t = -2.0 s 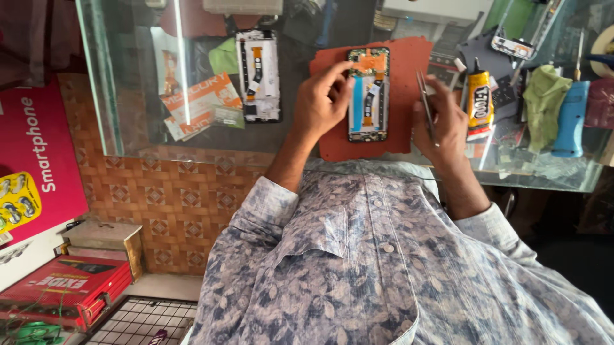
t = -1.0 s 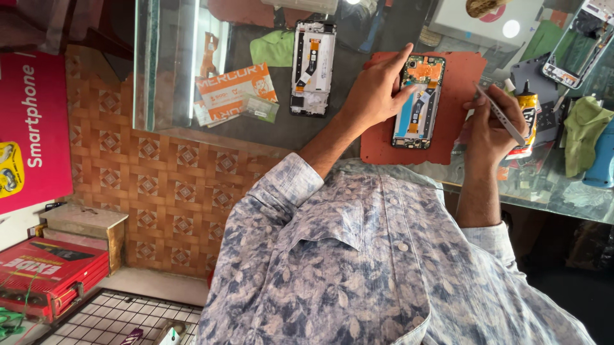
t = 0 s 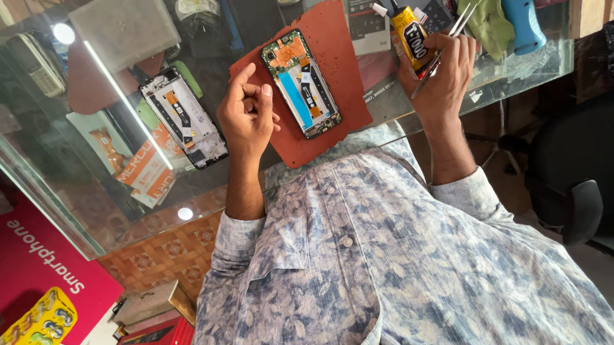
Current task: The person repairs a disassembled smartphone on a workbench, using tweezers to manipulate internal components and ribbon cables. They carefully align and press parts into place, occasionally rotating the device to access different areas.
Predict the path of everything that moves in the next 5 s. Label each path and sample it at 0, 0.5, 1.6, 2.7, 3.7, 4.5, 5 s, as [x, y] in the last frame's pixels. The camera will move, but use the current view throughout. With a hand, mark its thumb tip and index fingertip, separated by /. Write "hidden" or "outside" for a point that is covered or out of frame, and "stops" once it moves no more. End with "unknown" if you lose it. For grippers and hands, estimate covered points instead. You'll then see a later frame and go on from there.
metal tweezers: [443, 52] [473, 42] [474, 45] [481, 47] [542, 64] [409, 81] [381, 95]
phone battery with white label: hidden hidden [477, 12] hidden [485, 8] [221, 54] [215, 72]
left hand: [267, 87]/[255, 66] [268, 87]/[258, 67] [270, 85]/[262, 67] [445, 98]/[446, 34] [443, 35]/outside [230, 67]/[222, 33] [232, 92]/[182, 55]
right hand: [403, 53]/[429, 39] [440, 15]/[464, 10] [466, 38]/[472, 30] [471, 27]/[477, 23] [520, 11]/[534, 32] [399, 62]/[418, 67] [370, 85]/[381, 83]

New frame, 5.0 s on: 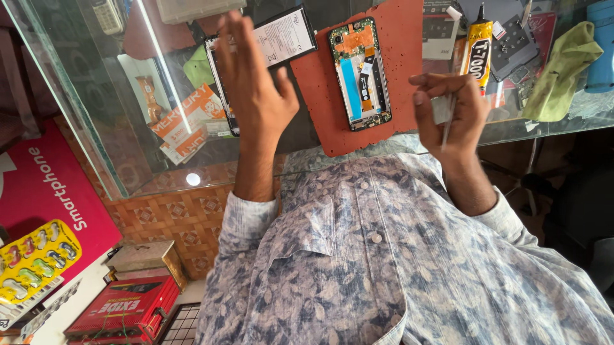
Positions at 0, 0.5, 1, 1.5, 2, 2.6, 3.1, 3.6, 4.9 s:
opened smartphone with circuit board and blue strip: [360, 74] [360, 74] [360, 74] [360, 74] [360, 74] [360, 74] [360, 74] [357, 76] [363, 98]
metal tweezers: [452, 101] [433, 97] [430, 87] [397, 73] [379, 50] [423, 44] [410, 34] stops
left hand: [282, 68]/[245, 18] [246, 82]/[234, 44] [333, 86]/[327, 64] [343, 73]/[334, 54] [343, 76]/[337, 56] [344, 71]/[339, 52] [371, 94]/[362, 69] [351, 88]/[346, 64] [373, 96]/[371, 73]
right hand: [423, 91]/[435, 91] [414, 87]/[418, 90] [423, 79]/[424, 72] [389, 85]/[390, 76] [383, 76]/[389, 65] [444, 51]/[441, 38] [432, 78]/[435, 53] [391, 76]/[399, 49] [398, 83]/[405, 68]

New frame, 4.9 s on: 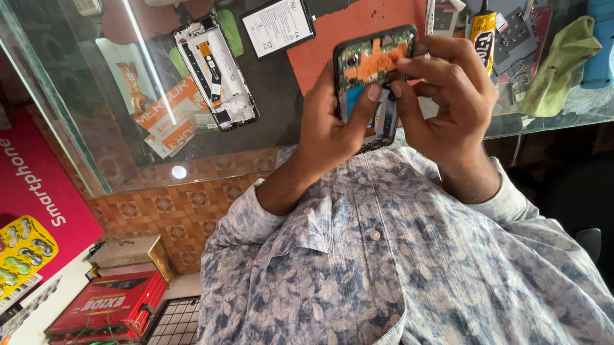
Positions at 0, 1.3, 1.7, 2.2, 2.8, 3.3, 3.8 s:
opened smartphone with circuit board and blue strip: [372, 91] [399, 145] [403, 151] [378, 117] [374, 95] [357, 69] [358, 87]
left hand: [374, 89]/[372, 65] [396, 157]/[392, 126] [410, 165]/[398, 130] [380, 122]/[372, 83] [366, 91]/[337, 38] [320, 77]/[304, 52] [336, 117]/[307, 71]
right hand: [400, 76]/[410, 60] [424, 140]/[437, 108] [415, 149]/[437, 111] [419, 115]/[419, 82] [408, 69]/[404, 47] [376, 109]/[391, 47] [383, 115]/[375, 54]

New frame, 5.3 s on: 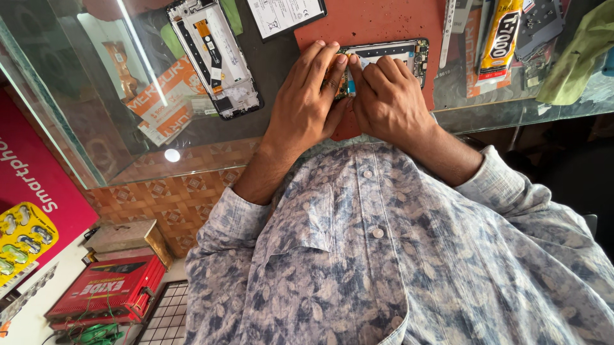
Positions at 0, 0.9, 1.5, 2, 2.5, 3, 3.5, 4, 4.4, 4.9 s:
opened smartphone with circuit board and blue strip: [379, 63] [377, 62] [362, 74] [374, 71] stops
left hand: [348, 96]/[342, 53] [347, 98]/[339, 53] [350, 94]/[338, 55] [348, 95]/[339, 56] [350, 93]/[340, 55] [349, 94]/[355, 57] [368, 96]/[354, 54] [370, 93]/[356, 52] [370, 93]/[355, 52] [371, 101]/[347, 61]
right hand: [359, 90]/[353, 53] [360, 79]/[354, 55] [384, 76]/[371, 49] [406, 98]/[404, 66] [356, 95]/[352, 58] [416, 79]/[407, 73] [410, 62]/[417, 56] [411, 58]/[417, 55] [436, 45]/[439, 47] [452, 22]/[454, 7]

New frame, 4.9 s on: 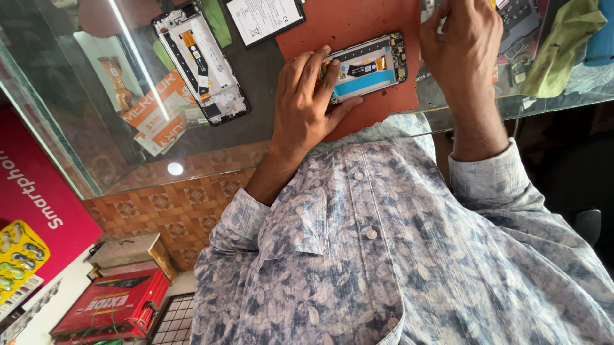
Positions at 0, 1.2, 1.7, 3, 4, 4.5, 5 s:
metal tweezers: hidden [476, 80] [437, 105] [432, 111] [432, 111] [429, 113] [454, 85]
right hand: [433, 22]/[434, 7] [425, 67]/[433, 63] [400, 72]/[407, 62] [396, 74]/[399, 68] [397, 76]/[399, 68] [395, 76]/[396, 70] [408, 65]/[413, 54]

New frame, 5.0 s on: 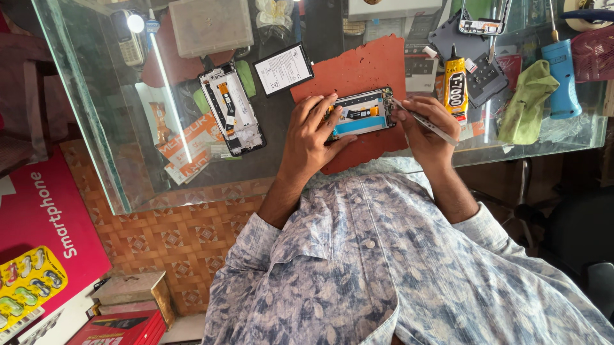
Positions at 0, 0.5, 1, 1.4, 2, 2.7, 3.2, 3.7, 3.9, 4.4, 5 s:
metal tweezers: [425, 123] [416, 126] [417, 129] [413, 126] [413, 125] [408, 122] [419, 119] [422, 119] [423, 120] [431, 134] [415, 142]
left hand: [355, 141]/[340, 110] [355, 141]/[340, 111] [355, 142]/[340, 111] [355, 142]/[340, 111] [355, 142]/[340, 111] [369, 106]/[370, 84] [365, 100]/[365, 95] [281, 37]/[276, 27] [306, 26]/outside [339, 145]/[320, 116] [336, 147]/[321, 124]
right hand: [400, 114]/[404, 106] [394, 113]/[402, 111] [394, 114]/[403, 114] [392, 114]/[401, 111] [393, 114]/[400, 109] [386, 114]/[394, 107] [397, 109]/[405, 108] [404, 107]/[410, 106] [403, 107]/[410, 106] [410, 131]/[416, 124] [395, 137]/[402, 132]

